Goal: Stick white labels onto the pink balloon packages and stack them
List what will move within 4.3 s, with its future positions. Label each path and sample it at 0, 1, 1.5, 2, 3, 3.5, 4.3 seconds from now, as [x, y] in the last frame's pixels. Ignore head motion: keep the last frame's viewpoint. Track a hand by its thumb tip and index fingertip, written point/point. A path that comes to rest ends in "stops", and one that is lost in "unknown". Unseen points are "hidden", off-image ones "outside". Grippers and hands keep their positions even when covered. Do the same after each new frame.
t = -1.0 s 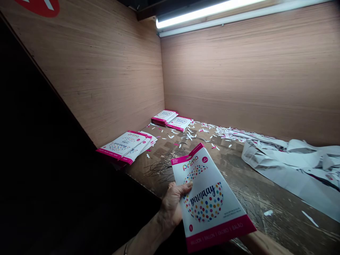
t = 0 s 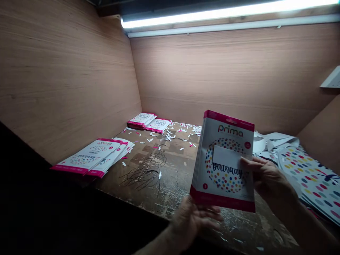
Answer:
paper-banded bundle of pink balloon packages: [225, 161] [213, 198] [215, 200] [214, 199] [214, 198] [215, 194] [215, 194]
left hand: [192, 185]/[207, 193] [197, 189]/[196, 182] [204, 187]/[202, 184] [214, 223]/[205, 187] [222, 233]/[209, 187] [221, 235]/[210, 187] [219, 231]/[211, 187]
right hand: [237, 160]/[233, 158] [221, 196]/[223, 189] [220, 200]/[212, 196] [221, 202]/[212, 196] [221, 203]/[211, 195] [229, 213]/[219, 197] [227, 210]/[218, 196]

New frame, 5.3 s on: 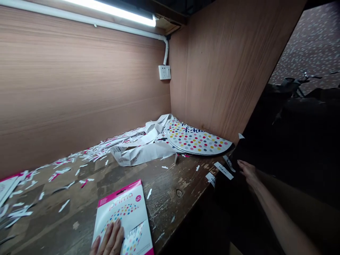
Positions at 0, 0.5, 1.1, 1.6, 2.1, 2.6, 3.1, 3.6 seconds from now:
white barcode label: [229, 163] [230, 163] [143, 212] [127, 224] [125, 223] [128, 224] [135, 228] [139, 221]
right hand: [237, 161]/[238, 161] [240, 157]/[237, 160] [155, 206]/[160, 204] [136, 215]/[142, 210] [130, 217]/[137, 213] [127, 224]/[138, 219] [128, 230]/[139, 225] [138, 222]/[141, 204]

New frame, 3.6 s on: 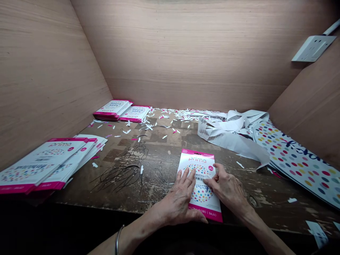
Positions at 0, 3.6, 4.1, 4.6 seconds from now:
white barcode label: [201, 177] [32, 150] stops
loose stack of pink balloon packages: [113, 108] [111, 108] [111, 105] [170, 141]
left hand: [208, 227]/[199, 176] [91, 106]/[93, 108] [101, 102]/[102, 105] [145, 129]/[150, 133]

